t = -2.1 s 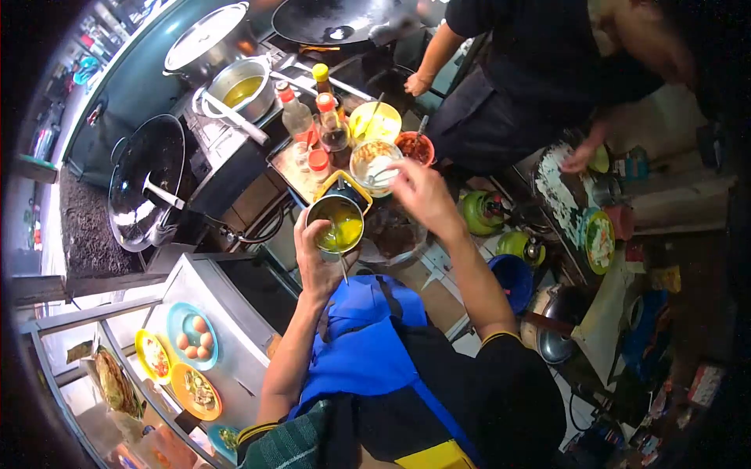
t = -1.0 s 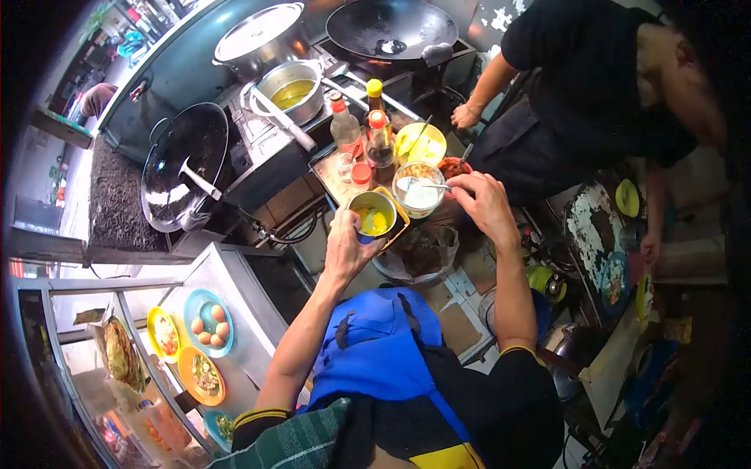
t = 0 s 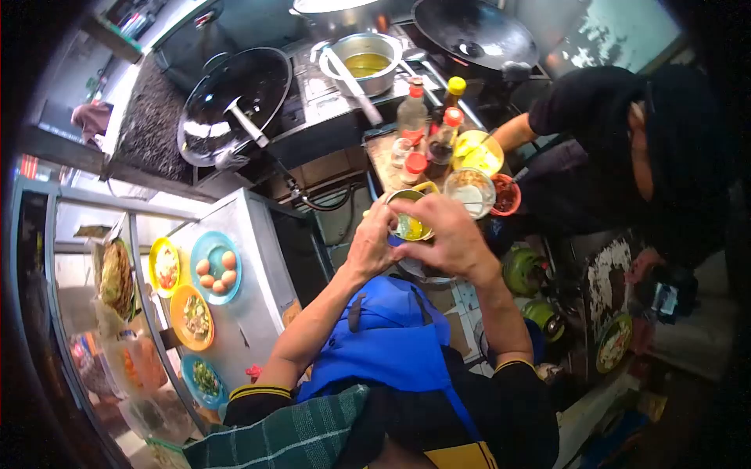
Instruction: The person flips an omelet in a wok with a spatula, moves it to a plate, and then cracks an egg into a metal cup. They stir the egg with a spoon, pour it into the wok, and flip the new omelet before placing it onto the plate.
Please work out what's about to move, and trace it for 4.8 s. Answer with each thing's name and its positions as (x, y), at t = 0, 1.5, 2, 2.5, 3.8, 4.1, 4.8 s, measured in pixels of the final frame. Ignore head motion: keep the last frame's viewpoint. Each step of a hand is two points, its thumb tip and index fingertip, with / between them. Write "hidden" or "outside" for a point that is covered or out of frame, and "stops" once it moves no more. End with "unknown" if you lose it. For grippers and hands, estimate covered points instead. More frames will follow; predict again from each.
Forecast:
metal cup: (408, 217) (188, 392) (184, 424) (184, 416) (175, 274) (180, 254) (191, 222)
metal stirring spoon: hidden (207, 401) (205, 433) (203, 432) hidden hidden hidden
left hand: (412, 246)/(398, 218) (201, 379)/(183, 403) (190, 411)/(190, 423) (193, 407)/(194, 428) (194, 280)/(171, 280) (200, 261)/(176, 264) (211, 232)/(187, 234)
right hand: (405, 248)/(401, 209) (127, 402)/(125, 398) (134, 398)/(130, 394) (114, 406)/(113, 405) (175, 268)/(169, 267) (181, 248)/(174, 250) (179, 218)/(173, 223)

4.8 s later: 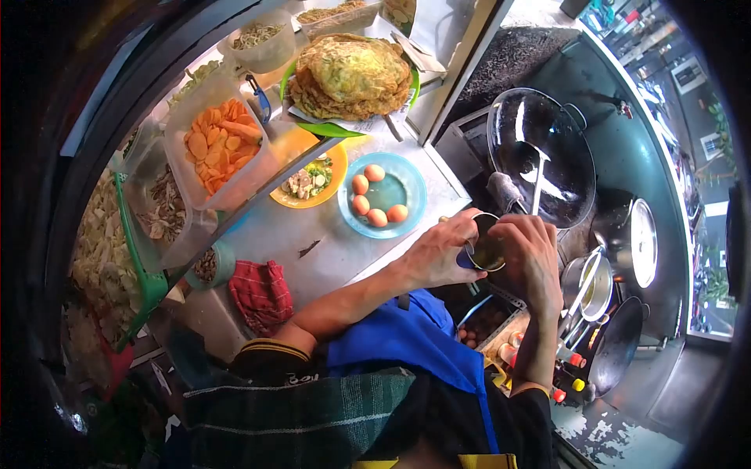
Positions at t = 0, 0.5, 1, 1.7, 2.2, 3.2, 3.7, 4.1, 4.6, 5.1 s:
metal cup: (486, 243) (490, 238) (488, 231) (483, 227) (483, 224) (480, 209) (474, 196) (471, 199) (471, 178) (475, 177)
metal stirring spoon: hidden (508, 247) (511, 229) (493, 232) (496, 218) (489, 213) (494, 208) hidden hidden hidden
left hand: (479, 274)/(472, 239) (484, 268)/(490, 212) (479, 260)/(487, 205) (474, 251)/(483, 202) (477, 250)/(482, 204) (478, 235)/(474, 185) (476, 223)/(468, 173) (472, 224)/(459, 201) (473, 204)/(460, 181) (477, 204)/(465, 178)
right hand: (499, 244)/(493, 233) (521, 237)/(510, 244) (520, 231)/(519, 231) (493, 235)/(491, 228) (507, 221)/(503, 219) (495, 219)/(494, 212) (506, 222)/(508, 215) (537, 219)/(547, 212) (459, 250)/(459, 248) (475, 242)/(475, 236)

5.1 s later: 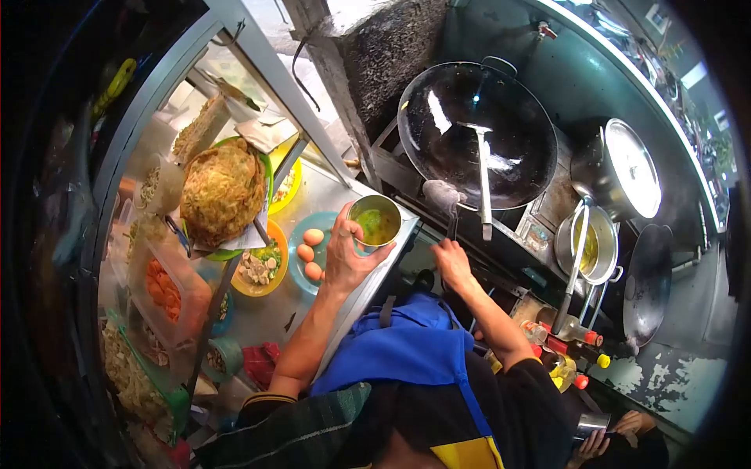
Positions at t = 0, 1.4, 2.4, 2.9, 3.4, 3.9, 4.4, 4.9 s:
metal cup: (374, 222) (393, 228) (469, 130) (475, 135) (497, 63) (486, 119) (451, 131) (312, 193)
long metal spatula: (483, 178) (481, 169) (507, 201) (507, 203) (510, 201) (513, 203) (499, 162) (489, 175)
metal stirring spoon: hidden hidden (484, 139) (493, 152) (522, 121) (507, 116) hidden hidden
left hand: (390, 245)/(360, 231) (407, 252)/(378, 241) (462, 145)/(477, 122) (472, 138)/(485, 132) (513, 93)/(520, 88) (485, 130)/(493, 108) (461, 158)/(436, 114) (333, 202)/(301, 199)
right hand: (438, 258)/(435, 252) (466, 219)/(471, 219) (506, 252)/(511, 243) (508, 253)/(510, 245) (507, 252)/(511, 243) (508, 253)/(511, 245) (508, 194)/(509, 189) (492, 223)/(504, 208)

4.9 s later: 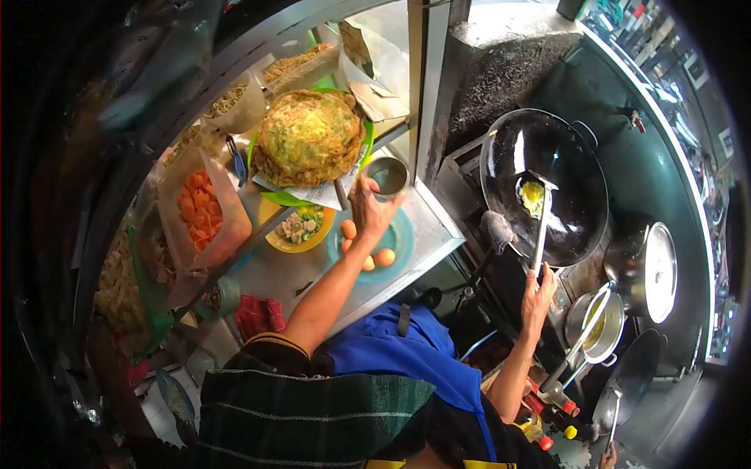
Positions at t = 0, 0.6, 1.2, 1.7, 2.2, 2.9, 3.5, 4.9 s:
left hand: (403, 194)/(373, 178) (382, 208)/(374, 198) (333, 305)/(329, 302) (334, 308)/(326, 310) (354, 309)/(348, 307) (359, 313)/(354, 310) (377, 312)/(378, 309) (459, 294)/(464, 285)
right hand: (533, 272)/(547, 264) (444, 298)/(444, 290) (459, 299)/(450, 287) (396, 314)/(393, 303) (466, 293)/(467, 286) (455, 302)/(460, 298) (509, 312)/(510, 311) (503, 297)/(517, 286)

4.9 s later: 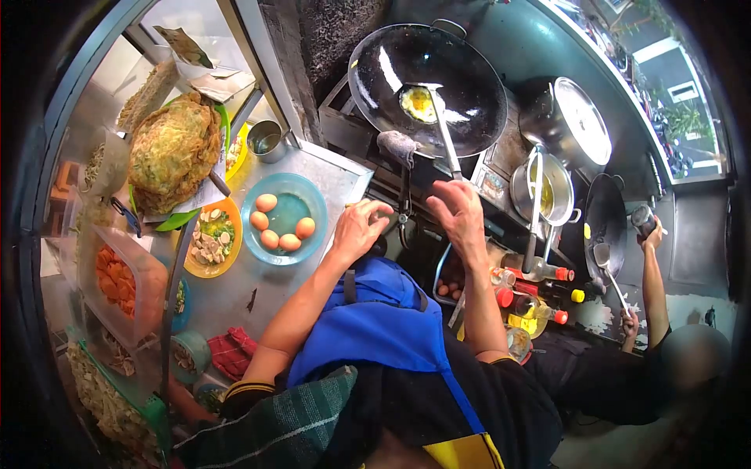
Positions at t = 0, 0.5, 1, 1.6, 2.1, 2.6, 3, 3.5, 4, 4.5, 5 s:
long metal spatula: (445, 131) (443, 121) (555, 171) (548, 222) (560, 201) (495, 158) (487, 159) (478, 160) (485, 172) (468, 161) (482, 161)
left hand: (389, 221)/(390, 211) (365, 245)/(365, 232) (358, 255)/(358, 247) (291, 342)/(334, 328) (372, 278)/(394, 265) outside (282, 439)/(293, 452) (339, 306)/(335, 292) outside (382, 297)/(390, 288) (395, 226)/(391, 224)
right hand: (433, 201)/(440, 184) (450, 167)/(452, 141) (537, 229)/(549, 212) (557, 240)/(556, 241) (575, 254)/(574, 251) (515, 222)/(508, 197) (491, 226)/(502, 198) (486, 231)/(494, 201) (488, 235)/(496, 207) (485, 219)/(489, 192) (490, 217)/(497, 192)

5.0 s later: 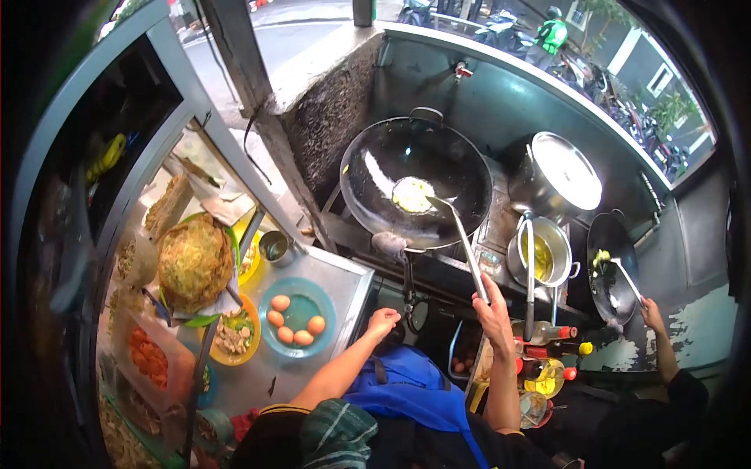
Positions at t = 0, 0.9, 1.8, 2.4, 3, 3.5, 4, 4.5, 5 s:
long metal spatula: (467, 246) (482, 213) (456, 215) (473, 222) (453, 230) (436, 224) (461, 203) (445, 211) (458, 187)
left hand: (400, 315)/(398, 314) (413, 307)/(404, 305) (408, 321)/(398, 312) (412, 312)/(404, 306) (391, 335)/(387, 331) (365, 361)/(363, 360) (359, 358)/(359, 358) stops
right hand: (476, 300)/(482, 274) (493, 276)/(502, 250) (498, 216)/(486, 203) (520, 231)/(508, 219) (502, 223)/(488, 209) (472, 212)/(463, 202) (491, 202)/(478, 190) (482, 204)/(468, 193) (486, 180)/(481, 176)

